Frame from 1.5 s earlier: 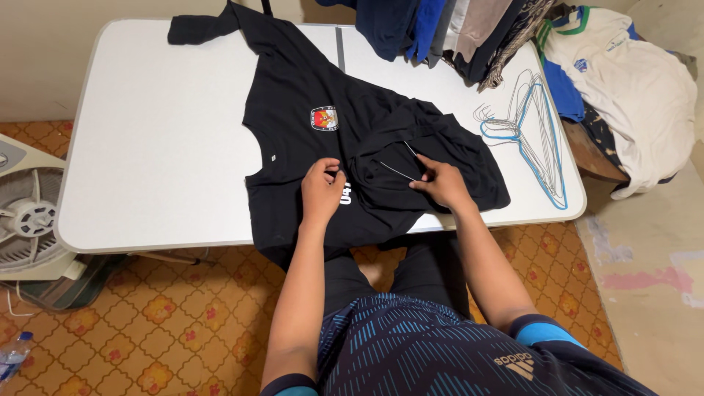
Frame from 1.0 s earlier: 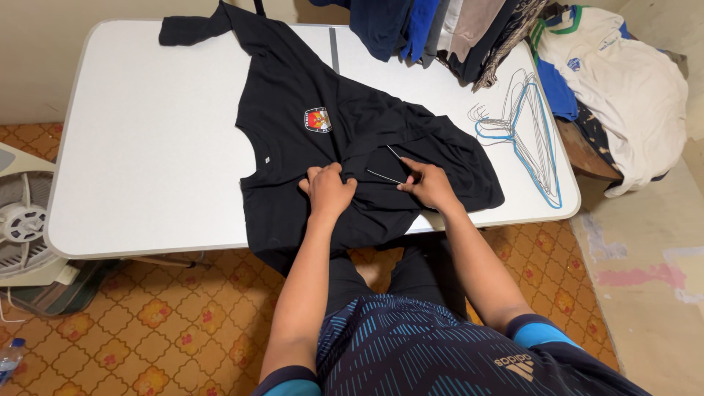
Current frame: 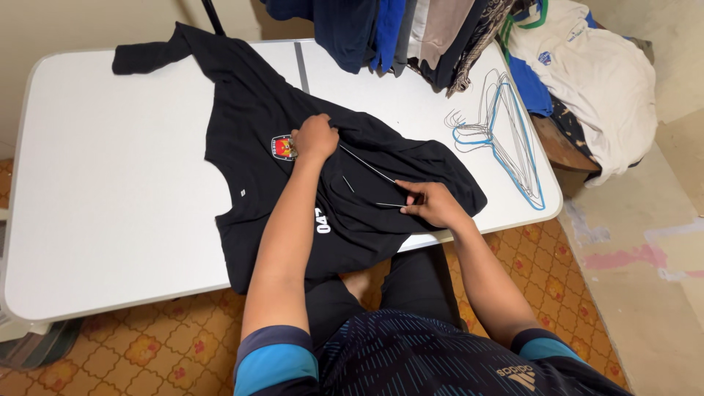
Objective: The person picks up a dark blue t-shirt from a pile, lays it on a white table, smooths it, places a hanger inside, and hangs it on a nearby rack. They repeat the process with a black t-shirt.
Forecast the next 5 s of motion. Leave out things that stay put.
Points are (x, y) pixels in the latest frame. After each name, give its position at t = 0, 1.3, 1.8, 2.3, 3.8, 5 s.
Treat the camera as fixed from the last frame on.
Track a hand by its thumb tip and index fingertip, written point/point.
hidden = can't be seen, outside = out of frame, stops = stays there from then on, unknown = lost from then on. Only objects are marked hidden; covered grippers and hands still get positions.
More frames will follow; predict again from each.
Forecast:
black long-sleeved t-shirt: (328, 174) (332, 167) (321, 157) (309, 173) (344, 174) (346, 177)
thin silver wire hanger: (363, 178) (365, 168) (349, 168) (346, 176) (383, 171) (389, 169)
left hand: (337, 130)/(331, 123) (350, 99)/(348, 87) (339, 188)/(301, 161) (296, 206)/(286, 187) (304, 186)/(302, 181) (312, 203)/(311, 199)
right hand: (404, 213)/(396, 182) (397, 188)/(380, 154) (375, 189)/(361, 155) (384, 187)/(374, 155) (394, 195)/(392, 176) (396, 192)/(396, 170)

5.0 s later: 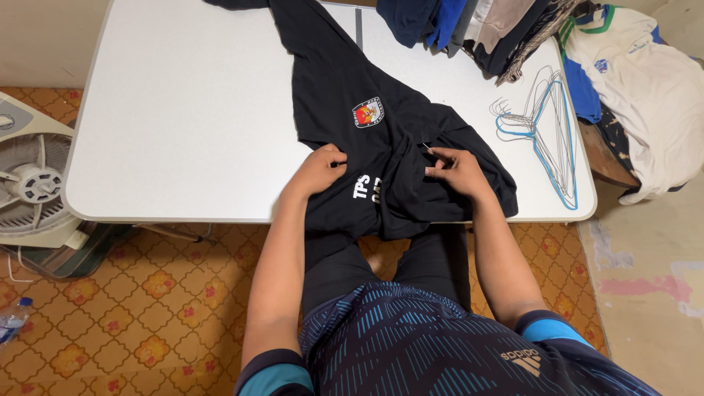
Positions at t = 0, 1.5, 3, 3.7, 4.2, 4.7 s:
black long-sleeved t-shirt: (383, 148) (386, 145) (378, 144) (374, 136) stops
thin silver wire hanger: (425, 150) (419, 177) hidden (311, 147) (317, 138) (308, 142)
left hand: (344, 168)/(344, 164) (351, 153)/(337, 154) (330, 157)/(320, 163) (312, 138)/(301, 149) (310, 138)/(302, 145) (294, 146)/(290, 147)
right hand: (427, 174)/(430, 153) (424, 207)/(435, 178) (407, 128)/(420, 131) (428, 110)/(450, 89) (480, 126)/(494, 104) (441, 156)/(444, 140)

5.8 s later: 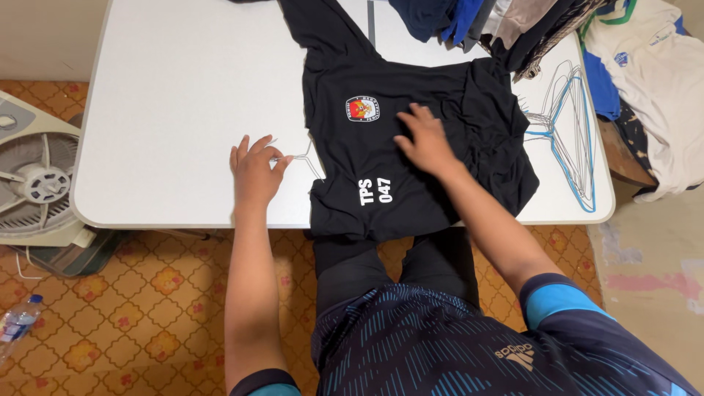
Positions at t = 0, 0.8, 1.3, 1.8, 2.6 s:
black long-sleeved t-shirt: (394, 143) (399, 147) (417, 142) (414, 145) (404, 157)
thin silver wire hanger: (310, 157) (310, 154) (310, 155) (309, 152) (320, 138)
left hand: (291, 159)/(283, 165) (289, 156)/(281, 161) (285, 158)/(280, 162) (314, 165)/(301, 175) (316, 169)/(307, 167)
right hand: (398, 140)/(402, 114) (415, 160)/(422, 153) (470, 150)/(481, 153) (426, 149)/(432, 144) (319, 130)/(314, 97)

